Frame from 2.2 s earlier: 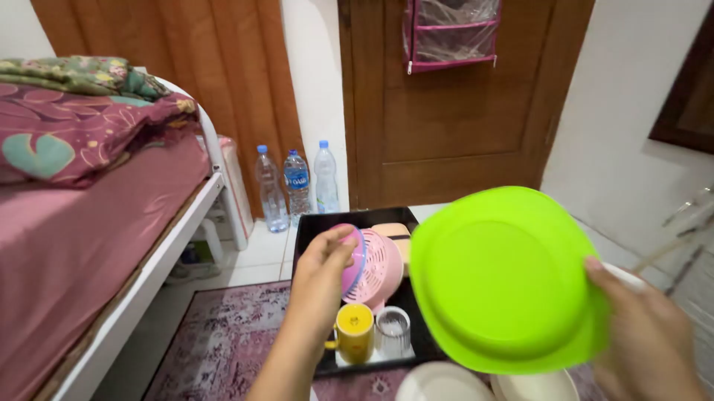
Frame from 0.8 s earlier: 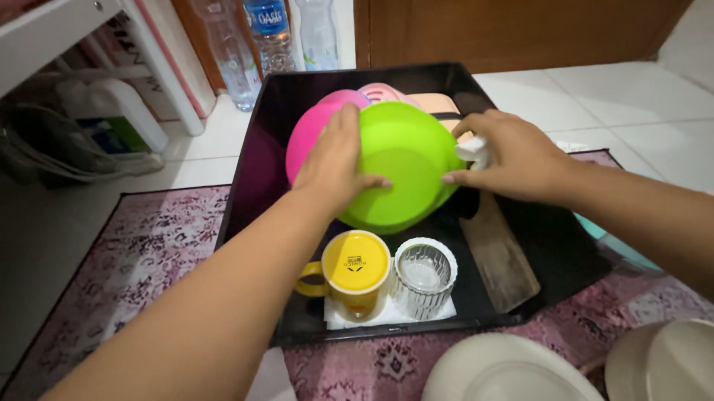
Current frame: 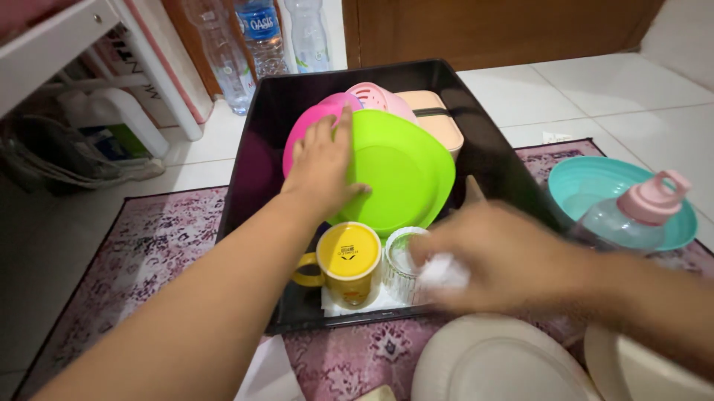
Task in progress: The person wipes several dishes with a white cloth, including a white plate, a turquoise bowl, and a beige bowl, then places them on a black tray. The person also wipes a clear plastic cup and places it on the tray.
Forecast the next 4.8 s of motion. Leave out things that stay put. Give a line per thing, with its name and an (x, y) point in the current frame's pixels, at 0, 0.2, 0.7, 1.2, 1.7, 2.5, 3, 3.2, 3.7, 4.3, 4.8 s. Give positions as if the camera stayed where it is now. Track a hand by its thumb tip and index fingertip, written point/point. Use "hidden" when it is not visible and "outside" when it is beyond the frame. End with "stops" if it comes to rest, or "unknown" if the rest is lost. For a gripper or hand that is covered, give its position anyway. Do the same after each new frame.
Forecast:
green plastic plate: (385, 173) (382, 175) (371, 182) (363, 178) (359, 165) hidden hidden hidden hidden hidden hidden
white plate with dark rim: (502, 368) (483, 379) (477, 380) (473, 377) (447, 371) (689, 202) hidden hidden hidden hidden hidden
white wiping tissue: (442, 275) (452, 345) (459, 349) (479, 343) (480, 341) hidden hidden hidden hidden hidden hidden
left hand: (369, 192)/(346, 104) (361, 198)/(346, 104) (358, 200)/(366, 113) (374, 196)/(419, 184) (355, 183)/(409, 167) (378, 94)/(511, 136) unknown
right hand: (430, 297)/(428, 281) outside/(441, 331) outside/(451, 339) outside/(488, 332) outside/(489, 326) unknown

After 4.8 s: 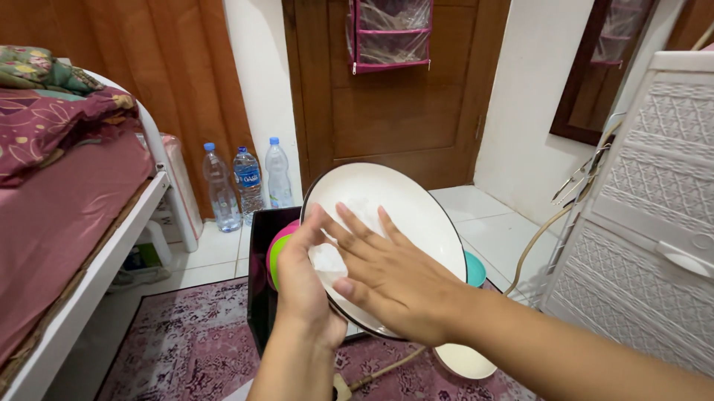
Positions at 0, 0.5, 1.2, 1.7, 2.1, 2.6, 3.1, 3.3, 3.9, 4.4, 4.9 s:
white plate with dark rim: (384, 247) (366, 240) (394, 277) (371, 274) (349, 258) (404, 270) (350, 252) (348, 237) (376, 247) (308, 183) (261, 182)
white wiping tissue: (338, 245) (363, 237) (362, 216) (406, 228) (392, 220) (370, 209) (424, 270) (398, 350) (382, 217) (331, 187) (292, 164)
left hand: (319, 209)/(353, 209) (300, 207)/(339, 193) (337, 227)/(367, 217) (305, 225)/(332, 217) (290, 215)/(327, 212) (344, 210)/(386, 204) (292, 208)/(333, 205) (285, 204)/(320, 194) (330, 195)/(362, 204) (276, 125)/(273, 154) (226, 138)/(252, 155)
right hand: (335, 286)/(314, 228) (361, 289)/(332, 245) (367, 258)/(352, 216) (391, 273)/(391, 241) (385, 317)/(369, 285) (373, 259)/(357, 218) (392, 311)/(389, 293) (375, 295)/(339, 271) (386, 240)/(376, 216) (316, 230)/(305, 240) (300, 161)/(290, 151)

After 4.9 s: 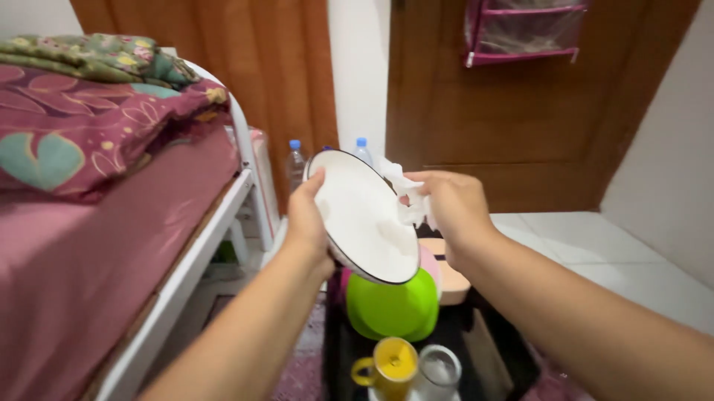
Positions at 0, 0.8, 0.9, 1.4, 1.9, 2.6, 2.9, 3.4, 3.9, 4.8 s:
white plate with dark rim: (363, 217) (311, 170) (321, 174) (424, 169) (490, 224) (498, 210) (553, 221) (499, 258) (491, 254) (523, 253)
white wiping tissue: (404, 195) (340, 225) (378, 200) (493, 171) hidden hidden hidden (547, 299) (543, 193) (550, 172)
left hand: (328, 160)/(353, 177) (266, 157)/(293, 155) (277, 169)/(300, 164) (381, 151)/(398, 151) (456, 175)/(482, 194) (465, 160)/(476, 216) (480, 176)/(476, 223) (523, 195)/(501, 202) (503, 184)/(492, 208) (539, 176)/(531, 199)
right hand: (416, 195)/(402, 177) (328, 186)/(317, 211) (369, 192)/(356, 204) (463, 191)/(459, 185) (501, 203)/(451, 228) (522, 228)/(535, 243) (617, 136)/(580, 156) (560, 253)/(538, 274) (551, 215)/(542, 190) (566, 190)/(548, 175)

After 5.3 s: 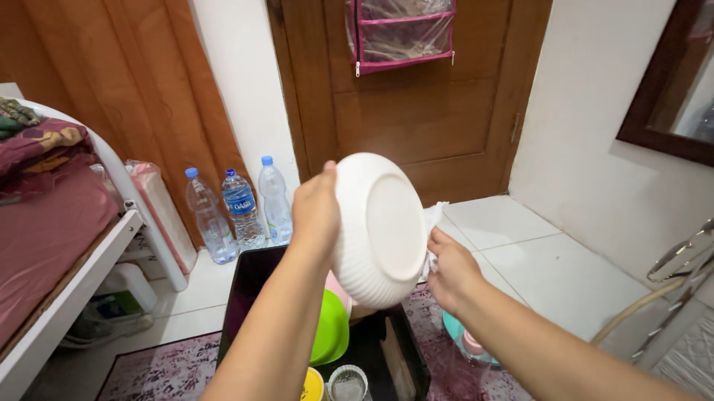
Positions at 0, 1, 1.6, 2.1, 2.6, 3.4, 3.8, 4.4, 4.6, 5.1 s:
white plate with dark rim: (377, 231) (376, 244) (425, 235) (382, 194) (322, 196) (390, 254) (405, 276) (377, 238) (372, 233) (365, 250)
white wiping tissue: (431, 236) (392, 162) (404, 221) (411, 251) (355, 282) (429, 201) (437, 253) (428, 282) (425, 280) (370, 214)
left hand: (332, 169)/(345, 182) (362, 170)/(380, 190) (429, 171)/(443, 183) (331, 156)/(367, 178) (285, 144)/(299, 188) (399, 189)/(395, 215) (435, 229)/(411, 239) (308, 209)/(345, 247) (322, 221)/(331, 238) (339, 203)/(329, 223)
right hand: (424, 237)/(423, 220) (376, 195)/(377, 163) (477, 183)/(458, 187) (435, 213)/(409, 226) (341, 269)/(332, 267) (433, 205)/(422, 184) (420, 218)/(425, 228) (426, 211)/(425, 214) (439, 189)/(429, 218) (391, 183)/(374, 185)

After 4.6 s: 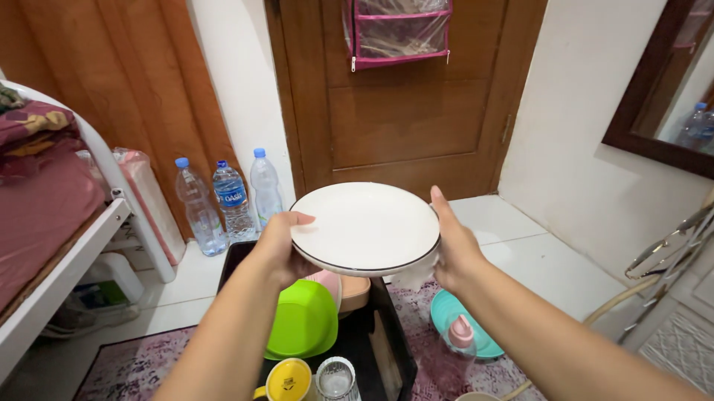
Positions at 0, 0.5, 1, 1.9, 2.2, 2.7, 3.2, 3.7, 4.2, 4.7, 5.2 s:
white plate with dark rim: (364, 227) (357, 244) (374, 238) (344, 228) (337, 227) (384, 255) (313, 224) (364, 267) (326, 236) (360, 270) (339, 241)
white wiping tissue: (415, 274) (363, 208) (359, 219) (322, 235) (378, 233) (344, 212) (342, 253) (361, 236) (321, 273) (374, 223) (300, 243)
left hand: (315, 214)/(322, 231) (332, 197)/(322, 217) (342, 196)/(337, 217) (316, 184)/(322, 200) (305, 190)/(308, 206) (349, 192)/(362, 220) (263, 172)/(282, 195) (337, 196)/(348, 227) (282, 183)/(300, 206) (354, 196)/(356, 223) (304, 182)/(310, 206)
right hand: (431, 186)/(420, 214) (385, 178)/(368, 180) (356, 232)/(354, 228) (335, 244)/(314, 250) (369, 246)/(373, 241) (336, 227)/(323, 221) (350, 259)/(359, 287) (348, 251)/(355, 234) (327, 306)/(303, 295) (341, 225)/(366, 224) (333, 258)/(296, 280)

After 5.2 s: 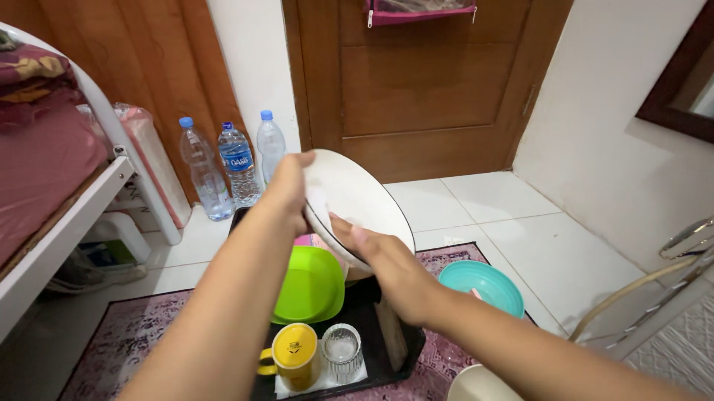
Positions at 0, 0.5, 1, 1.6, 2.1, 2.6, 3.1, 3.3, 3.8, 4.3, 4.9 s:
white plate with dark rim: (357, 209) (327, 196) (329, 199) (324, 200) (304, 232) (290, 271) (301, 285) (304, 285) (311, 286) (308, 289) (308, 293)
white wiping tissue: (320, 206) (353, 241) (397, 228) (375, 221) hidden hidden hidden hidden (357, 272) (380, 254) (532, 259)
left hand: (322, 143)/(326, 171) (292, 132)/(297, 160) (285, 149)/(295, 177) (281, 162)/(285, 193) (257, 200)/(245, 221) (269, 232)/(235, 264) (285, 248)/(251, 267) (288, 251)/(252, 263) (297, 250)/(259, 256) (330, 283)/(310, 244) (327, 266)/(310, 232)
right hand: (357, 223)/(315, 246) (386, 257)/(361, 251) (412, 218)/(393, 223) (355, 222)/(359, 185) (328, 232)/(339, 195) (312, 267)/(320, 240) (325, 285)/(335, 251) (321, 282)/(335, 253) (354, 279)/(347, 266) (393, 248)/(380, 238) (504, 222)/(494, 256)

